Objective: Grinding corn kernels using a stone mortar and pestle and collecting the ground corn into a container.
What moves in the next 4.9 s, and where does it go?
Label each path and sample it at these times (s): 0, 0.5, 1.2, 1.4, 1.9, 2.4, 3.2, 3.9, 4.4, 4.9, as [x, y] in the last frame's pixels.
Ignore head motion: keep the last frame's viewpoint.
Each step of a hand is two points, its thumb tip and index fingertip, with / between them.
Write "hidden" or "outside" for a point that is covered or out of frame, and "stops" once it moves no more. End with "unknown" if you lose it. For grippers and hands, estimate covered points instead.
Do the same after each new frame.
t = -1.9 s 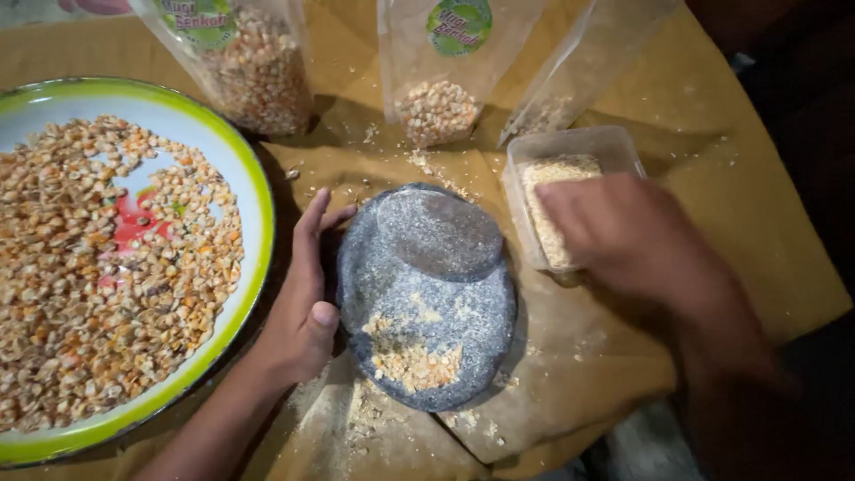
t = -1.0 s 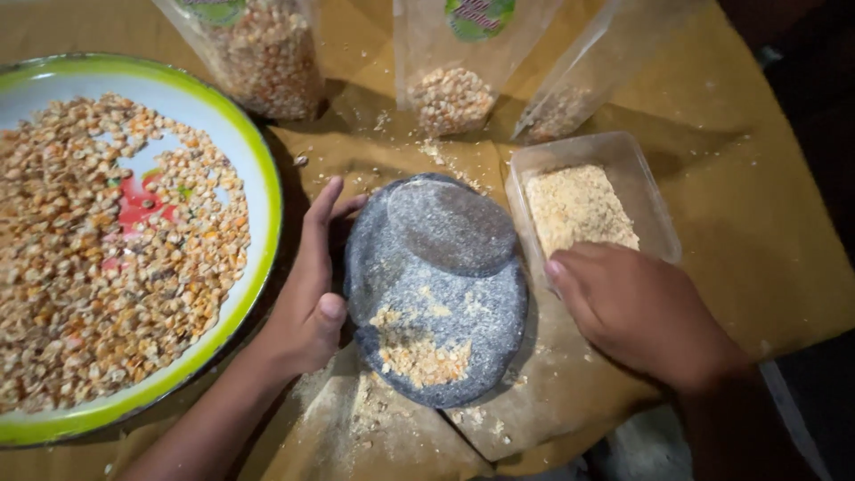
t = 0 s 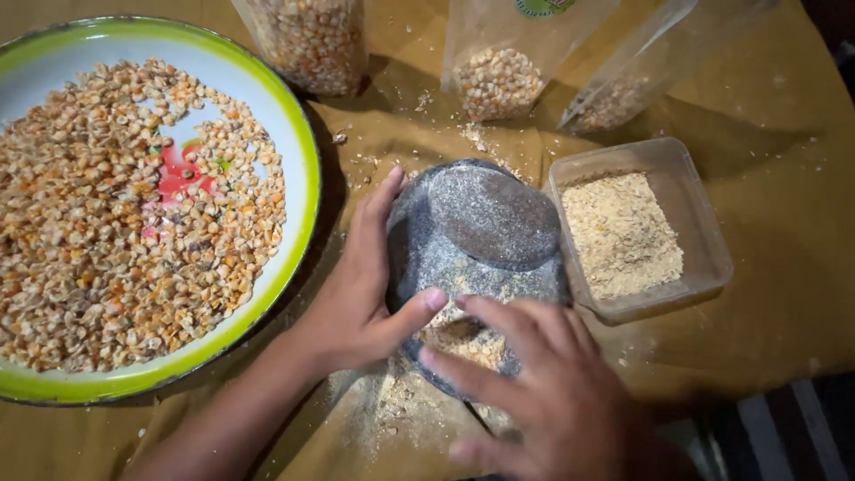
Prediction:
small pile of crushed corn: [468, 341] [463, 336] [455, 314] [441, 308] [468, 331] [450, 314] [448, 331] [455, 333] [455, 333] [444, 344]
left hand: [442, 292]/[402, 174] [427, 286]/[396, 172] [386, 270]/[382, 169] [385, 270]/[383, 169] [392, 265]/[386, 170] [394, 265]/[390, 170] [399, 267]/[394, 172] [402, 269]/[396, 174] stops
right hand: [451, 453]/[425, 352] [469, 478]/[437, 361] [391, 429]/[426, 304] [375, 432]/[406, 295] [498, 304]/[535, 319] [435, 332]/[499, 346] [450, 309]/[479, 331] [654, 221]/[688, 255] [638, 247]/[680, 268] [420, 282]/[467, 284]

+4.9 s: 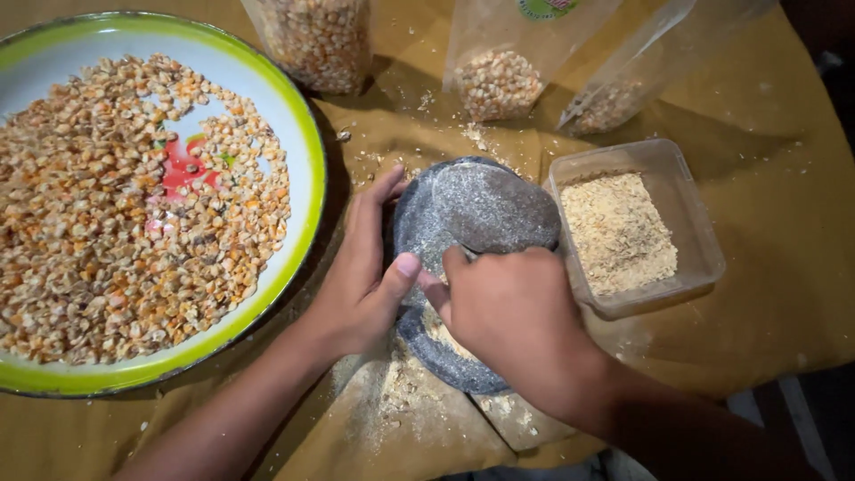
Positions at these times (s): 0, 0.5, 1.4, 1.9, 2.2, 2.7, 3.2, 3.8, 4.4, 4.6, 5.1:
small pile of crushed corn: [448, 334] [450, 334] [453, 333] [459, 337] [459, 337] [459, 337] [449, 327] [444, 308] [467, 329] stops
right hand: [422, 276]/[468, 279] [415, 310]/[448, 310] [459, 300]/[485, 315] [638, 219]/[672, 249] [636, 230]/[656, 225] [573, 298]/[582, 292] [431, 356]/[501, 356] [427, 338]/[458, 348] [517, 310]/[505, 281] [625, 230]/[635, 269] [657, 222]/[669, 244]

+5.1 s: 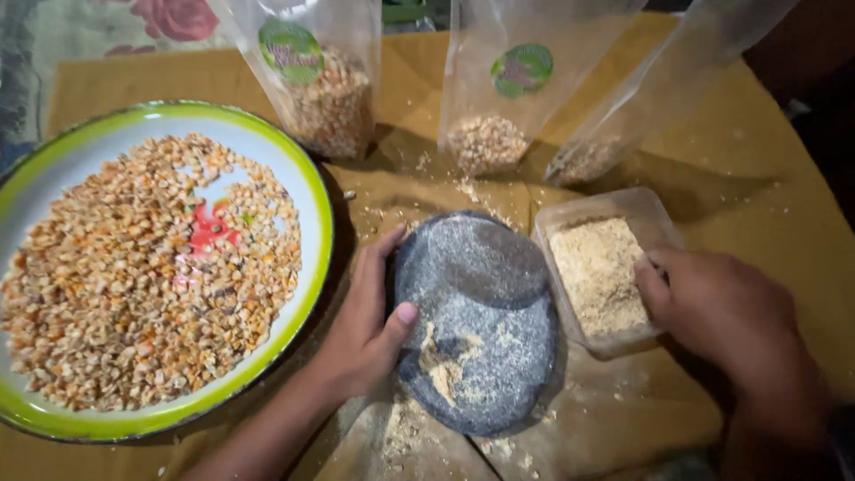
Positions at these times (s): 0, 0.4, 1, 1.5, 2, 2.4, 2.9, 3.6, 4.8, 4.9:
small pile of crushed corn: [442, 365] [442, 365] [442, 365] [442, 365] [442, 365] [442, 365] [464, 386] hidden [452, 384] [434, 381]
right hand: [643, 268]/[658, 288] [481, 354]/[502, 357] [436, 376]/[433, 358] [427, 399]/[459, 393] [563, 330]/[578, 347] [632, 278]/[661, 291] [466, 375]/[528, 382] [428, 363]/[456, 382] [456, 350]/[513, 379] [439, 356]/[490, 378]

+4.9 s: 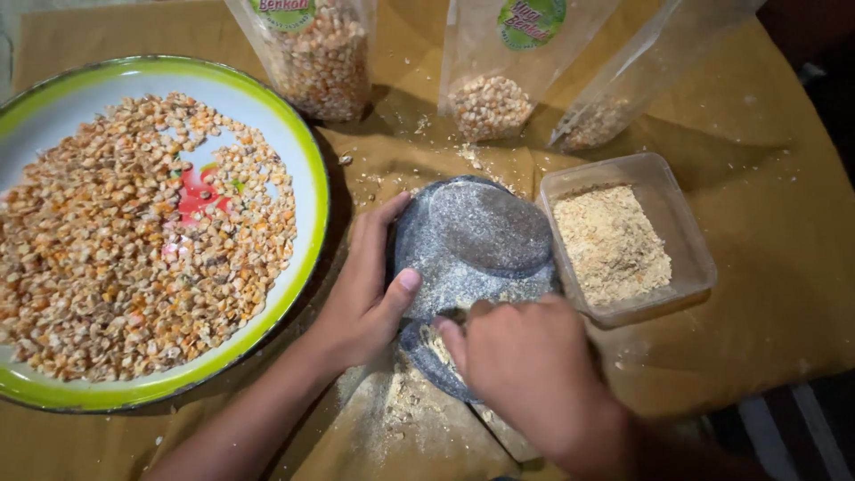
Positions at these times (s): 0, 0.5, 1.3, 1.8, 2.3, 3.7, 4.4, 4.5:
right hand: [437, 324]/[490, 346] [424, 336]/[447, 340] [604, 251]/[623, 276] [565, 273]/[593, 321] [415, 344]/[467, 363] [645, 225]/[662, 255] [461, 239]/[502, 185] [444, 232]/[482, 186]

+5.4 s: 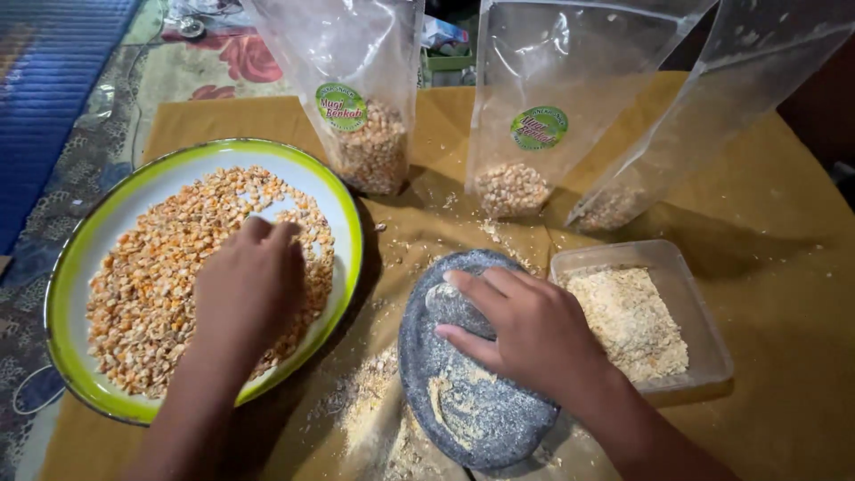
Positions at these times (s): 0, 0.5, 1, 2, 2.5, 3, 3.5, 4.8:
oval grey stone pestle: [468, 307] [470, 303] [474, 309] [479, 301] [479, 297] [478, 297] [509, 280] [497, 319]
small handful of corn kernels: hidden hidden hidden hidden hidden [465, 346] [484, 352] hidden
left hand: [295, 245]/[296, 230] [312, 269]/[289, 280] [306, 261]/[288, 279] [389, 300]/[345, 295] [472, 348]/[454, 340] [453, 355]/[433, 350] [474, 473]/[481, 359] [465, 478]/[471, 360]
right hand: [442, 332]/[450, 278] [445, 324]/[454, 268] [455, 335]/[447, 277] [458, 324]/[454, 268] [460, 318]/[455, 263] [459, 319]/[454, 263] [480, 289]/[493, 247] [475, 323]/[457, 309]

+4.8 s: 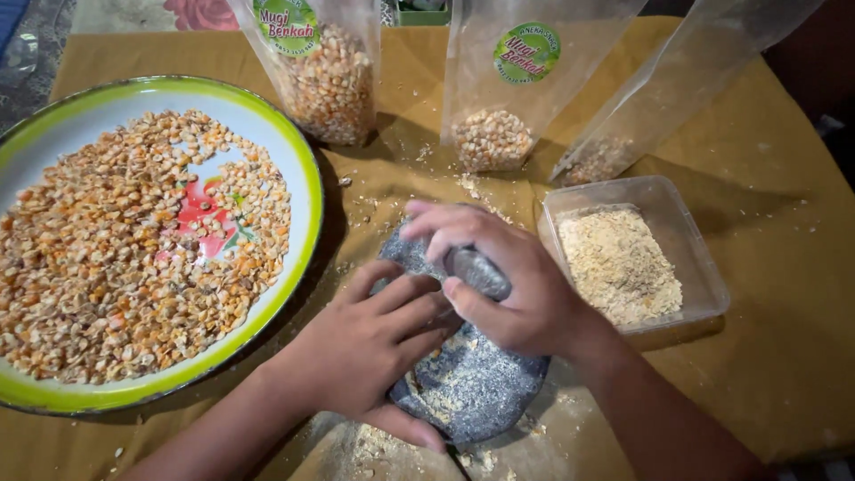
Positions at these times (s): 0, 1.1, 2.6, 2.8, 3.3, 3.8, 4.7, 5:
oval grey stone pestle: [477, 275] [490, 288] [497, 278] [485, 280] [481, 281] [492, 278] [483, 276] [480, 278]
left hand: [441, 456]/[448, 326] [444, 465]/[439, 343] [440, 473]/[431, 342] [441, 469]/[441, 336] [441, 467]/[440, 327] [444, 467]/[444, 321] [444, 461]/[445, 332] [446, 454]/[431, 334]
right hand: [452, 282]/[431, 266] [473, 305]/[468, 297] [504, 260]/[482, 281] [480, 258]/[465, 282] [469, 258]/[459, 281] [487, 255]/[468, 279] [498, 250]/[466, 277] [505, 252]/[470, 279]

